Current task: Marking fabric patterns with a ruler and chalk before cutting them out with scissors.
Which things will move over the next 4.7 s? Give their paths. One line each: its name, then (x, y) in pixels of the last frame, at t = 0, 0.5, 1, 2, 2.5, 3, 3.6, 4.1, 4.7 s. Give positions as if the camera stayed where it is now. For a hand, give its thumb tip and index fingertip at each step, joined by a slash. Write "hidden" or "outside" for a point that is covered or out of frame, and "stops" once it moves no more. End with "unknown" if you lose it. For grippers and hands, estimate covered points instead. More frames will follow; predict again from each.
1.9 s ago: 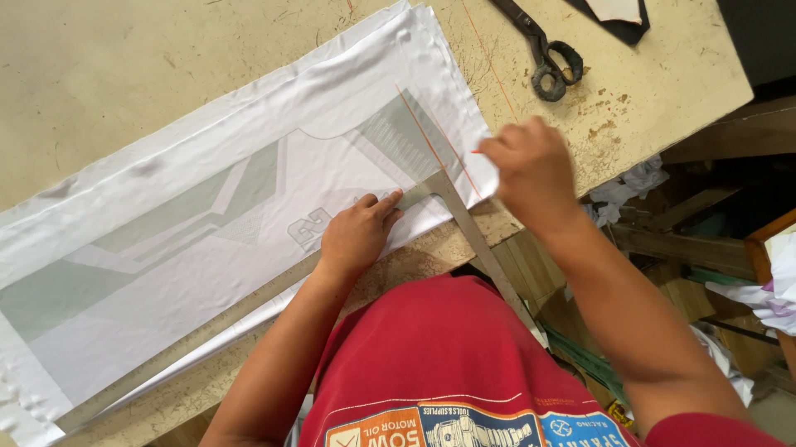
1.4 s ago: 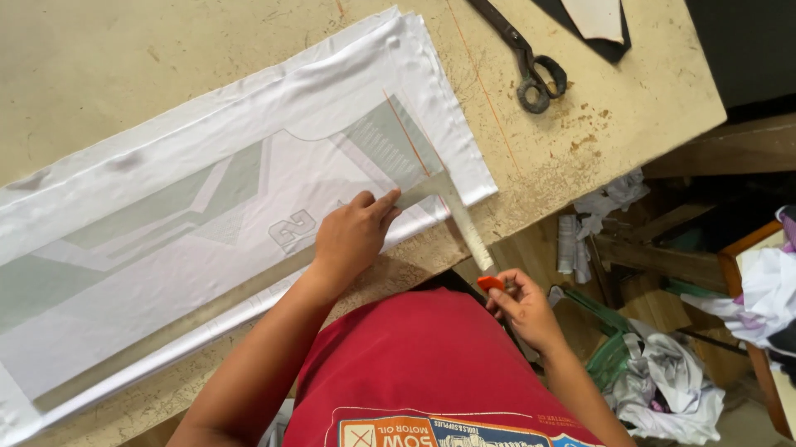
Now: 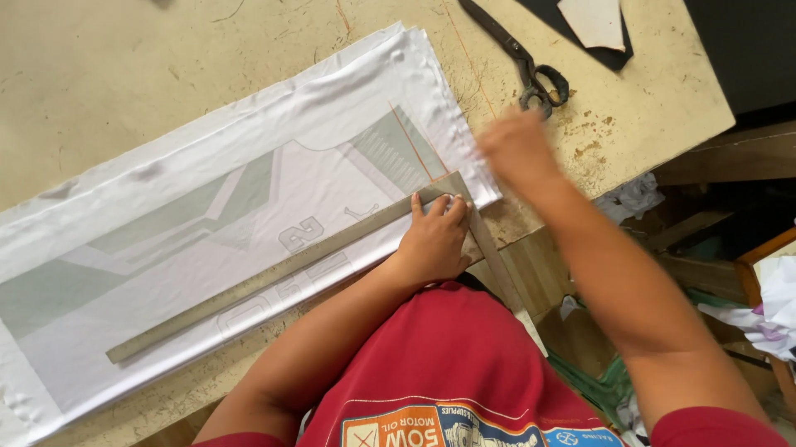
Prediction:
metal L-square ruler: (442, 187) (442, 187) (409, 149) (402, 150) (402, 151) (383, 54) outside (388, 122) (400, 142)
orange tailor's chalk: (449, 213) (495, 293) (471, 264) (490, 197) (413, 131) (483, 181) (504, 188) (522, 286) (532, 292)
left hand: (465, 262)/(466, 207) (472, 242)/(467, 207) (402, 162)/(385, 164) (394, 160)/(379, 162) (393, 159)/(382, 159) (363, 60)/(340, 75) outside (422, 158)/(386, 135) (438, 189)/(398, 149)
right hand: (485, 145)/(490, 150) (496, 298)/(498, 294) (475, 269)/(474, 264) (486, 209)/(488, 203) (413, 133)/(411, 129) (488, 191)/(492, 176) (514, 193)/(518, 178) (526, 287)/(526, 288) (537, 295)/(539, 290)

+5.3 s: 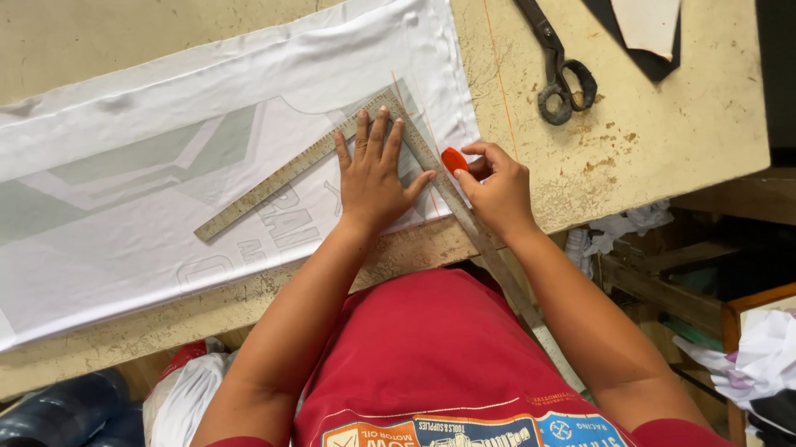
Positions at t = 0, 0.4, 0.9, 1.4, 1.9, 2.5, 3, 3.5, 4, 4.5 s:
metal L-square ruler: (404, 120) (403, 116) (403, 120) (411, 149) (410, 153) (415, 150) (401, 148) (412, 142) (414, 138) (344, 145)
orange tailor's chalk: (454, 160) (443, 151) (510, 246) (450, 327) (447, 327) (459, 326) (480, 277) (270, 147) (285, 140) (291, 120)
left hand: (437, 175)/(400, 123) (438, 173)/(400, 120) (431, 177)/(399, 124) (415, 201)/(397, 151) (416, 213)/(400, 154) (416, 209)/(403, 153) (410, 207)/(405, 150) (398, 184)/(406, 147) (389, 180)/(395, 142) (392, 181)/(398, 141)
right hand: (458, 173)/(464, 152) (441, 166)/(445, 152) (510, 263)/(519, 254) (446, 334)/(451, 328) (443, 334)/(448, 331) (455, 332)/(460, 328) (476, 291)/(485, 274) (273, 152)/(281, 159) (287, 146)/(293, 152) (279, 122)/(297, 124)

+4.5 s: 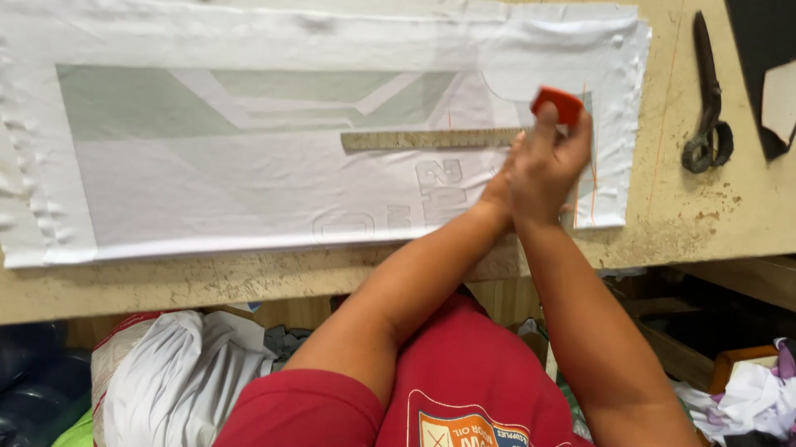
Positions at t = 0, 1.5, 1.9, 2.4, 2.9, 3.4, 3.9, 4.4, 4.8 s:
metal L-square ruler: (504, 138) (437, 96) (435, 87) (434, 89) (444, 115) (444, 141) (434, 133) (426, 120) (419, 109)
orange tailor's chalk: (557, 106) (502, 324) (457, 141) (449, 79) (429, 361) (411, 387) (408, 400) (409, 386) (415, 372)
left hand: (549, 185)/(566, 149) (437, 155)/(437, 88) (438, 151)/(432, 89) (437, 151)/(430, 90) (451, 158)/(440, 87) (451, 166)/(440, 102) (435, 155)/(434, 100) (427, 144)/(420, 86) (420, 130)/(415, 68)
right hand: (553, 104)/(551, 110) (499, 327)/(508, 329) (456, 148)/(468, 143) (446, 83)/(455, 82) (433, 367)/(433, 370) (411, 393)/(413, 385) (395, 402)/(413, 389) (399, 389)/(418, 370) (409, 377)/(425, 359)

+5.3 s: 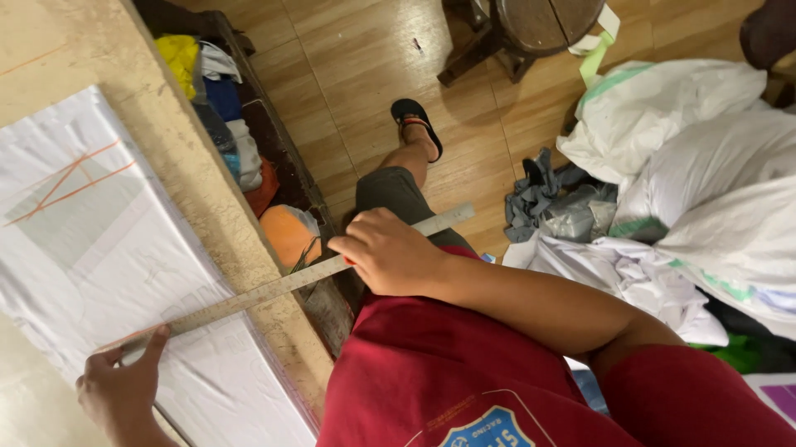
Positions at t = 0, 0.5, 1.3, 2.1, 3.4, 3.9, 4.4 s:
metal L-square ruler: (147, 338) (102, 357) (25, 207) outside outside (43, 187) (36, 188)
orange tailor's chalk: (348, 261) (334, 246) outside outside hidden hidden hidden
left hand: (164, 332)/(120, 356) (144, 345)/(96, 375) (80, 154)/(47, 187) (86, 163)/(43, 193) (93, 169)/(47, 197) (106, 159)/(54, 192) (105, 155)/(48, 189)
right hand: (354, 256)/(337, 249) (317, 261)/(318, 248) (340, 22)/(349, 14) outside unknown

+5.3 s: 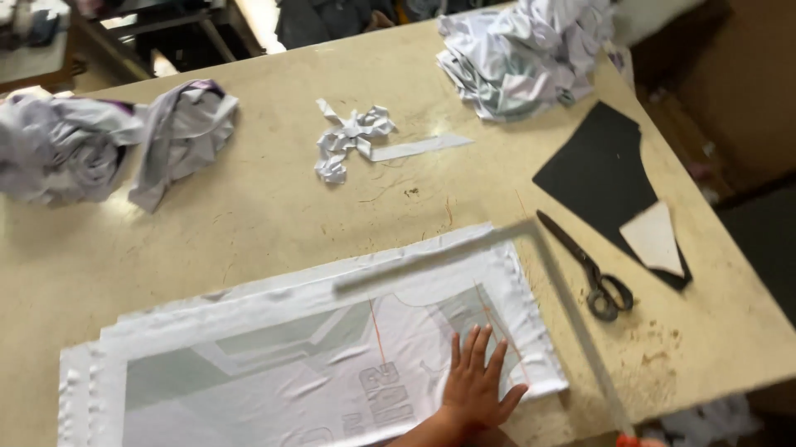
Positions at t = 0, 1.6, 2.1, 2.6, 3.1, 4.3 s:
metal L-square ruler: (544, 252) (566, 153) stops
orange tailor's chalk: (628, 441) hidden hidden (684, 359) (475, 302) (477, 304)
left hand: (526, 389)/(506, 346) (533, 390)/(511, 377) (534, 388)/(513, 374) (533, 403)/(515, 378) (532, 365)/(502, 343) (520, 336)/(495, 317)

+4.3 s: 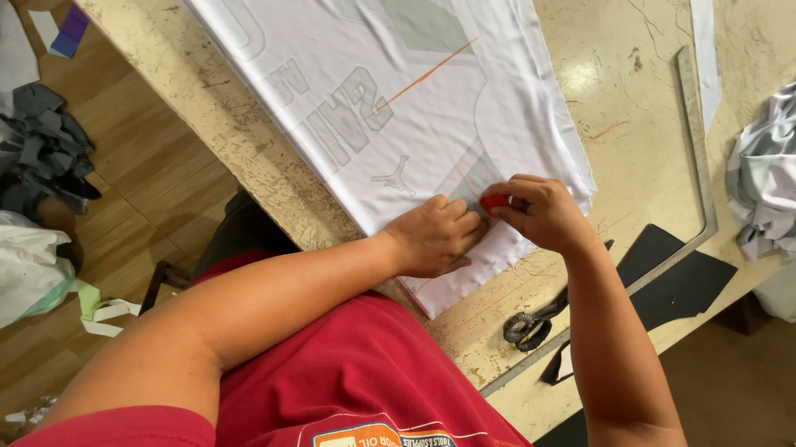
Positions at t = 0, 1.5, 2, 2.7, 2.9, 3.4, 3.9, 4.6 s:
orange tailor's chalk: (494, 204) (469, 96) (452, 123) outside (490, 50) (443, 94) (552, 23) (447, 91)
left hand: (466, 262)/(481, 228) (479, 281)/(485, 223) (437, 229)/(455, 179) (434, 229)/(450, 177) (434, 225)/(451, 178) (436, 220)/(453, 177) (439, 221)/(450, 176) (408, 152)/(419, 118)
right hand: (487, 209)/(482, 192) (465, 108)/(469, 74) (452, 138)/(448, 111) outside (475, 62)/(495, 27) (436, 102)/(444, 78) (538, 24)/outside (439, 97)/(449, 77)

